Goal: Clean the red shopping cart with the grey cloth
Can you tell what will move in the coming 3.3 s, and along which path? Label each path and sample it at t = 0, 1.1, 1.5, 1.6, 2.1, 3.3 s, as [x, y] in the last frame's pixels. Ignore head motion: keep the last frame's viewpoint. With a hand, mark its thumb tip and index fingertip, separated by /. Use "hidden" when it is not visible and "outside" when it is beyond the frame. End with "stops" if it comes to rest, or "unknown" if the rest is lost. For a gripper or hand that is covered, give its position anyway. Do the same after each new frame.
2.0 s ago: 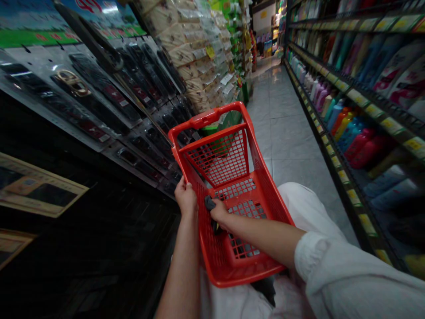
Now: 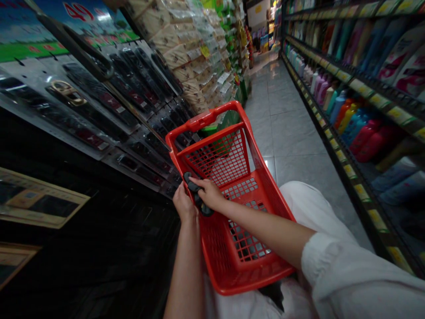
grey and yellow cloth: [198, 195] [203, 209] [188, 177] [201, 195] [209, 214] [208, 200]
left hand: [183, 185]/[186, 178] [174, 192]/[186, 180] [173, 195]/[184, 181] [172, 196]/[183, 183] [173, 196]/[185, 183] [194, 189]/[185, 175]
right hand: [202, 194]/[192, 181] [208, 213]/[191, 199] [197, 186]/[183, 175] [206, 201]/[191, 189] [208, 213]/[194, 198] [204, 196]/[198, 190]

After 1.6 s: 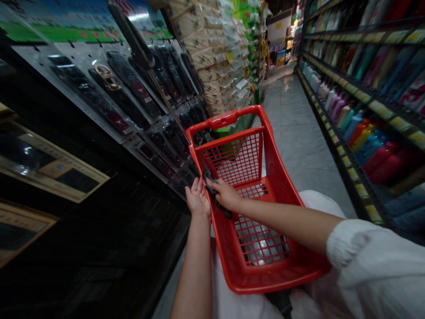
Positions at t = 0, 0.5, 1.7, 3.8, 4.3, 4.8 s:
red shopping cart: [250, 195] [248, 195] [249, 193] [246, 186] stops
grey and yellow cloth: [214, 191] [221, 210] [222, 196] [224, 207] [228, 213] [232, 232]
left hand: [186, 188]/[198, 176] [188, 187]/[200, 176] [209, 184]/[201, 169] [207, 176]/[202, 165] stops
right hand: [219, 197]/[205, 183] [221, 209]/[208, 192] [219, 191]/[214, 185] [220, 206]/[218, 199] [220, 209]/[219, 203] [222, 220]/[221, 213]

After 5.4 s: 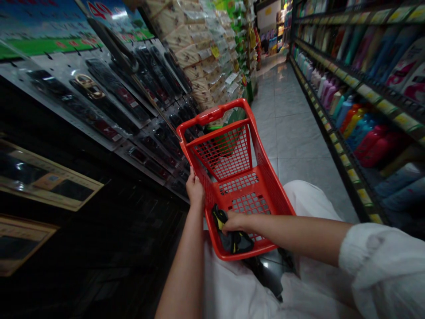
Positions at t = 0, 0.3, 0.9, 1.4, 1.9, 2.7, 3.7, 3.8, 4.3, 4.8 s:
grey and yellow cloth: [230, 234] [223, 196] [221, 205] [220, 214] [225, 225] [223, 193] [237, 243] [238, 247] [232, 240] [225, 220]
right hand: [223, 236]/[220, 228] [218, 195]/[218, 188] unknown

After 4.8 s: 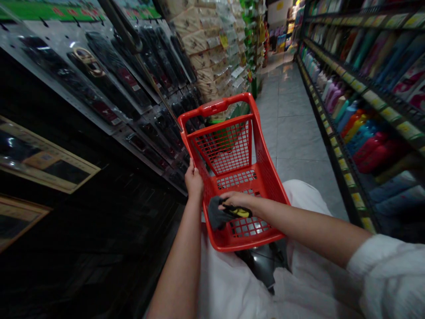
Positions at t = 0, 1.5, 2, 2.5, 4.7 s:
red shopping cart: [234, 175] hidden [235, 177] [234, 176] [246, 166]
grey and yellow cloth: [224, 213] [209, 204] [204, 197] [243, 230] hidden
right hand: [218, 209]/[216, 208] [213, 211]/[199, 204] [208, 201]/[198, 198] [251, 254]/[250, 253] unknown

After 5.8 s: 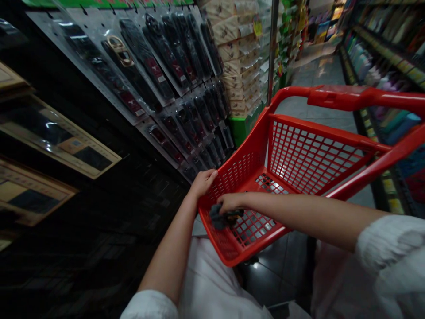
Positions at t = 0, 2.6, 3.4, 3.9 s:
red shopping cart: [276, 177] [275, 183] [275, 184] [274, 186]

